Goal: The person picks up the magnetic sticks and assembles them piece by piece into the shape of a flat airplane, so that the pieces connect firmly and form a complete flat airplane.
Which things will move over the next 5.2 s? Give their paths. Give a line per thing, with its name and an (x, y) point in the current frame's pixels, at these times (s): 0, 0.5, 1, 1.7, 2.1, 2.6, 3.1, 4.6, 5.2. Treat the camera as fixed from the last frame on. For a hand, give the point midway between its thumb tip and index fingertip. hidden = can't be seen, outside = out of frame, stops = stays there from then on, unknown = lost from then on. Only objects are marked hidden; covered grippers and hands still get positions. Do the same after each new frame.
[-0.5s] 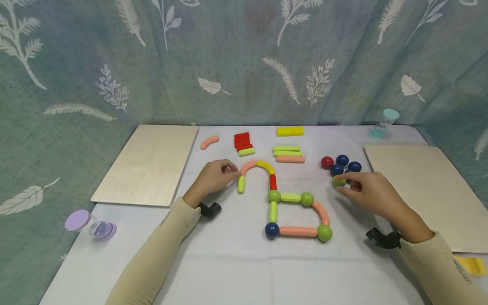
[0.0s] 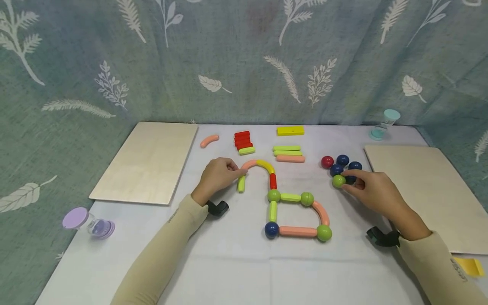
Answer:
green magnetic ball: (339, 181) (331, 185) (310, 185) (242, 199) (240, 196) (238, 195) (239, 193) (248, 200) (248, 199)
left hand: (232, 173) (235, 171) (234, 172) (234, 170) (235, 171) (236, 170) (237, 167) (239, 188) (236, 152)
right hand: (332, 182) (324, 187) (301, 189) (233, 199) (232, 195) (231, 194) (260, 190) (282, 186) (255, 196)

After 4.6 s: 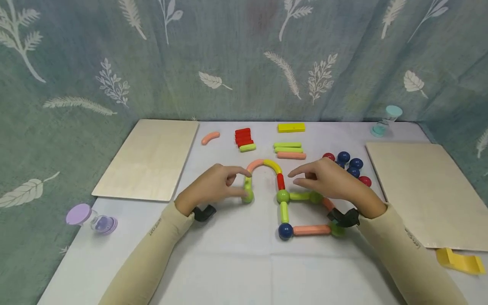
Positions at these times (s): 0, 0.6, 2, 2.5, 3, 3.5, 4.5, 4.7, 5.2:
short green magnetic stick: (247, 147) (248, 148) (230, 194) stops
red magnetic ball: (329, 157) (329, 157) (329, 157) (329, 157) (329, 157) (326, 158) (230, 217) stops
left hand: (240, 184) (237, 149) (216, 195) stops
right hand: (282, 182) (255, 192) (234, 196) (238, 189) (328, 150) (317, 159) (222, 214) (232, 200) (237, 195)

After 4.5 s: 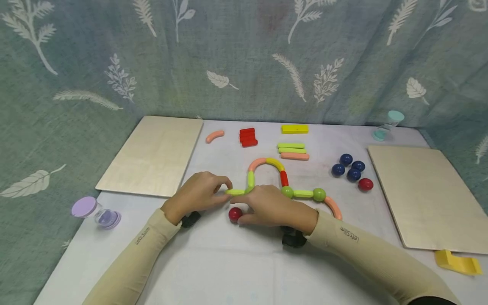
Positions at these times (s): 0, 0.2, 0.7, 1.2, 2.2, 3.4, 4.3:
red magnetic ball: (236, 214) (234, 215) (234, 215) (236, 223) (220, 192) (218, 195) hidden
left hand: (221, 193) (221, 193) (221, 192) (228, 222) (212, 193) (210, 196) (240, 191)
right hand: (228, 211) (237, 198) (242, 193) (243, 194) (242, 194) (241, 193) (258, 176)

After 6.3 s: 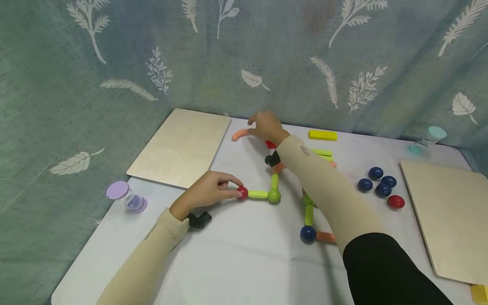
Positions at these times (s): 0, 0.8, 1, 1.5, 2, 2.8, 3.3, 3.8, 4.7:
curved pink magnetic stick: (240, 133) (233, 168) (226, 184) (223, 188) (222, 189) (218, 203) (222, 205) (225, 203) (226, 201)
left hand: (232, 191) (213, 172) (215, 177) (215, 185) (214, 187) (211, 202) (215, 205) (217, 204) (210, 186)
right hand: (238, 130) (228, 166) (222, 178) (249, 188) (258, 204) (239, 196) (232, 197) stops

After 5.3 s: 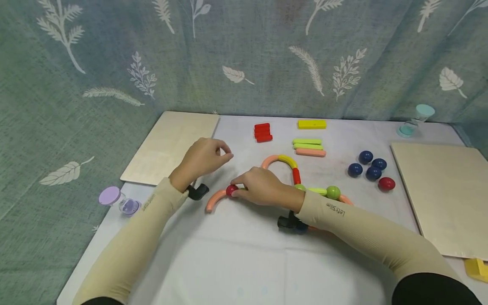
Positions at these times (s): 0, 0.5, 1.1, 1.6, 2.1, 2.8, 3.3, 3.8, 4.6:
dark blue magnetic ball: (355, 169) (355, 169) (355, 169) (357, 168) (344, 153) (211, 184) (206, 220) (211, 217) (211, 217)
left hand: (223, 154) (251, 140) (294, 143) (350, 166) (334, 155) (204, 185) (201, 220) (205, 218) (199, 217)

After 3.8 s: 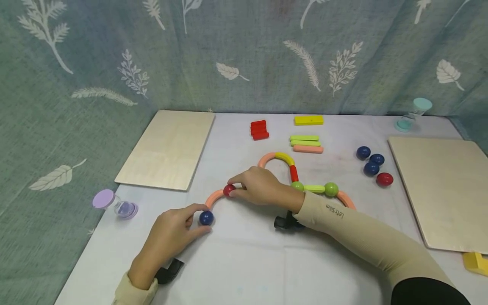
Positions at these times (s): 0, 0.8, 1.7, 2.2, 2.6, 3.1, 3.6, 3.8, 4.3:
long pink magnetic stick: (308, 149) (308, 149) (308, 151) (298, 151) (246, 216) (238, 228) (236, 225) stops
right hand: (220, 190) (253, 167) (306, 154) (296, 160) (249, 216) (238, 230) (237, 227) (236, 225) (238, 223)

